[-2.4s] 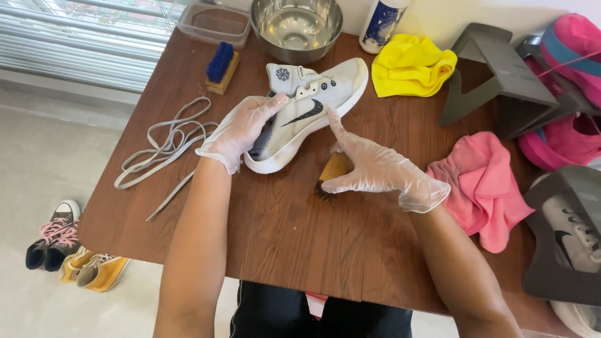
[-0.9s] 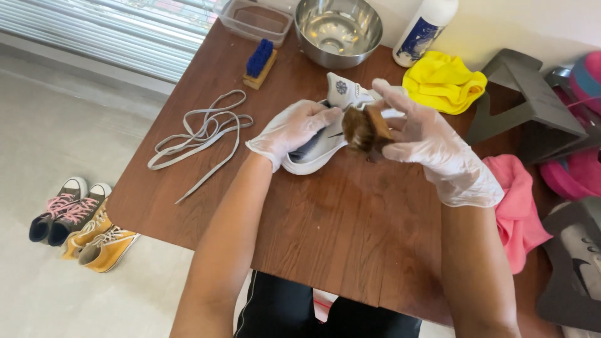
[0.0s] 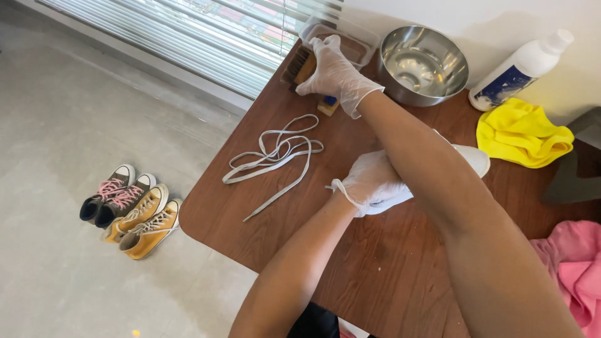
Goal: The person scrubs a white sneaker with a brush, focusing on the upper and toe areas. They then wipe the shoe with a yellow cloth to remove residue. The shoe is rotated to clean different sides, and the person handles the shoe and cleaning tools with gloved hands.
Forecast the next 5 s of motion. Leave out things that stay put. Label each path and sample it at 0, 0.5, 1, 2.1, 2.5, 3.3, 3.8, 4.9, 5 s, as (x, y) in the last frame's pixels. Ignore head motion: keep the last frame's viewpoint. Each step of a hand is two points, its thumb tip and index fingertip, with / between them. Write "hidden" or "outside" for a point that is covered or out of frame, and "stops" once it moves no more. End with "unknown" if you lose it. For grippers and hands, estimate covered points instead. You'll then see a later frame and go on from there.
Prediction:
white sneaker without laces: (455, 164) (454, 167) (457, 168) (451, 179) (458, 169) (452, 174) (456, 180) (552, 242) (552, 242)
wooden brush with brown bristles: (300, 68) (305, 83) (305, 81) (311, 78) stops
yellow cloth: (522, 133) (522, 133) (522, 133) (522, 133) (512, 121) (543, 119) outside (586, 234) (590, 238)
left hand: (414, 180)/(404, 179) (396, 186)/(392, 190) (399, 183)/(395, 188) (444, 178)/(411, 183) (428, 177)/(406, 179) (414, 193)/(393, 188) (429, 177)/(405, 176) (530, 275)/(550, 229) (549, 291)/(566, 219)
right hand: (293, 94)/(310, 48) (298, 101)/(317, 66) (299, 100)/(312, 63) (410, 72)/(421, 71) (534, 130)/(538, 121) (562, 117)/(552, 119) outside (552, 223)/outside (564, 220)/outside

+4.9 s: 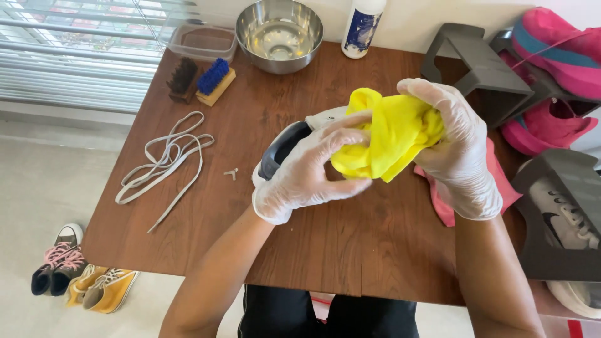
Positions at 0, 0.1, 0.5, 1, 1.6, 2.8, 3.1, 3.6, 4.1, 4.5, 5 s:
yellow cloth: (390, 133) (390, 135) (388, 120) (368, 88) (421, 108) (393, 104) (369, 103) (348, 104) (373, 152) (371, 121) (388, 112)
left hand: (373, 185)/(369, 140) (385, 192)/(376, 127) (398, 91)/(398, 86) (368, 42)/(369, 38) (398, 106)/(358, 36) (360, 63)/(367, 89) (350, 57)/(361, 70) (354, 89)/(355, 63) (357, 119)/(382, 85) (356, 73)/(363, 72) (337, 91)/(345, 49)
right hand: (388, 135)/(410, 89) (393, 128)/(417, 91) (414, 115)/(431, 112) (379, 142)/(374, 108) (476, 110)/(455, 74) (473, 91)/(422, 86) (447, 133)/(413, 79) (366, 141)/(369, 99) (413, 96)/(397, 94) (407, 89)/(395, 96) (426, 105)/(428, 85)

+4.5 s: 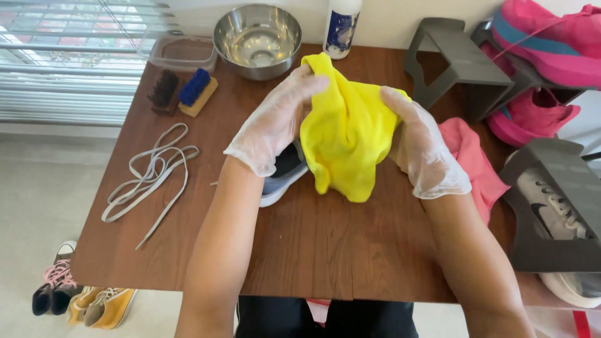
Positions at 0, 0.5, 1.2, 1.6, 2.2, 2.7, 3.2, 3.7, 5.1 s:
white sneaker without laces: (289, 169) (289, 169) (289, 169) (289, 169) (313, 145) (304, 141) (280, 144) (282, 123) (313, 163)
yellow cloth: (347, 127) (363, 117) (391, 127) (366, 147) (482, 103) (426, 63) (319, 82) (277, 198) (405, 85)
left hand: (327, 80)/(336, 78) (312, 98)/(317, 56) (323, 93)/(336, 77) (327, 85)/(333, 61) (311, 180)/(277, 177) (308, 129)/(285, 148) (287, 119)/(300, 130) (279, 121)/(290, 109) (310, 151)/(316, 110)
right hand: (384, 91)/(374, 98) (402, 107)/(403, 86) (477, 110)/(470, 109) (417, 162)/(406, 145) (540, 87)/(530, 64) (457, 42)/(443, 30) (308, 112)/(312, 88) (300, 222)/(295, 185) (395, 75)/(389, 87)

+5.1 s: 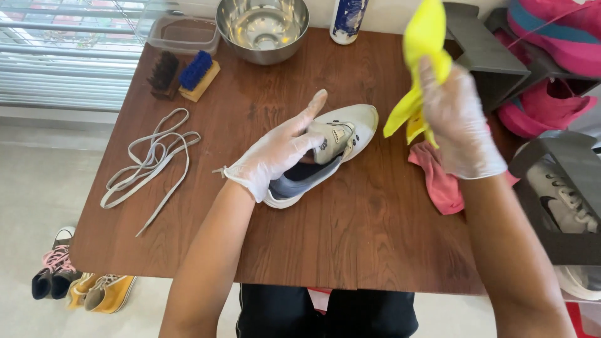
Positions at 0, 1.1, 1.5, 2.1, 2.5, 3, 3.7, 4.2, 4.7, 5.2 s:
white sneaker without laces: (324, 150) (319, 173) (327, 156) (330, 137) (325, 155) (333, 160) (312, 190) (316, 159) (327, 209) (322, 153)
yellow cloth: (420, 70) (354, 112) (408, 100) (380, 121) (437, 83) (367, 114) (311, 138) (343, 101) (318, 167) (466, 91)
left hand: (318, 139)/(325, 96) (305, 80)/(312, 83) (333, 115)/(321, 82) (356, 158)/(367, 117) (305, 169)/(294, 141) (328, 214)/(344, 206) (318, 218)/(314, 206) (313, 219)/(325, 209) (311, 227)/(295, 211) (365, 228)/(340, 194)
right hand: (411, 59)/(402, 72) (319, 133)/(318, 116) (471, 63)/(439, 61) (405, 94)/(380, 113) (527, 42)/(475, 31) (366, 127)/(360, 99) (325, 175)/(318, 180) (351, 85)/(337, 88) (341, 183)/(331, 185) (556, 52)/(501, 26)

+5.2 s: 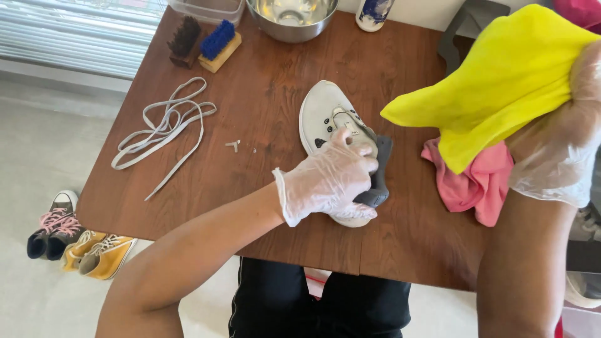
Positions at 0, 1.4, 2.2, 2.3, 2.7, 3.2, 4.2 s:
white sneaker without laces: (340, 136) (353, 128) (305, 23) (313, 31) (385, 68) (369, 66) (395, 136)
yellow cloth: (498, 84) (390, 23) (362, 127) (416, 99) (564, 12) (444, 33) (466, 111)
left hand: (374, 215)/(351, 181) (357, 15)/(378, 41) outside outside (410, 77)/(412, 85) (411, 69)/(419, 75) (413, 122)/(387, 130)
right hand: outside/(543, 21) (362, 87)/(382, 39) (438, 58)/(405, 61) (528, 34)/(487, 24) (532, 54)/outside (397, 90)/(412, 38) (472, 78)/(419, 96)

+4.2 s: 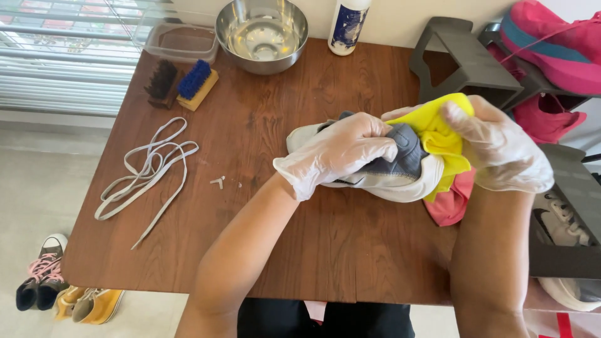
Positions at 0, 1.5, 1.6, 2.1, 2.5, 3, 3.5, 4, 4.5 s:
white sneaker without laces: (376, 164) (343, 99) (349, 99) (364, 38) (287, 47) (292, 50) (306, 49) (264, 68) (324, 112)
yellow cloth: (441, 136) (531, 70) (519, 86) (396, 116) (369, 101) (371, 127) (399, 114) (441, 77) (385, 71)
left hand: (392, 150)/(367, 159) (323, 54)/(341, 46) (335, 55)/(352, 45) (299, 32)/(310, 24) (141, 29)/outside (146, 28)/outside (157, 23)/outside (187, 4)/outside (332, 118)/(319, 114)
right hand: (441, 107)/(395, 122) (597, 93)/outside (533, 116)/(577, 99) (313, 156)/(356, 103) (361, 88)/(366, 75) (429, 73)/(398, 64) (491, 57)/(449, 34) (506, 21)/(490, 9) (411, 15)/outside

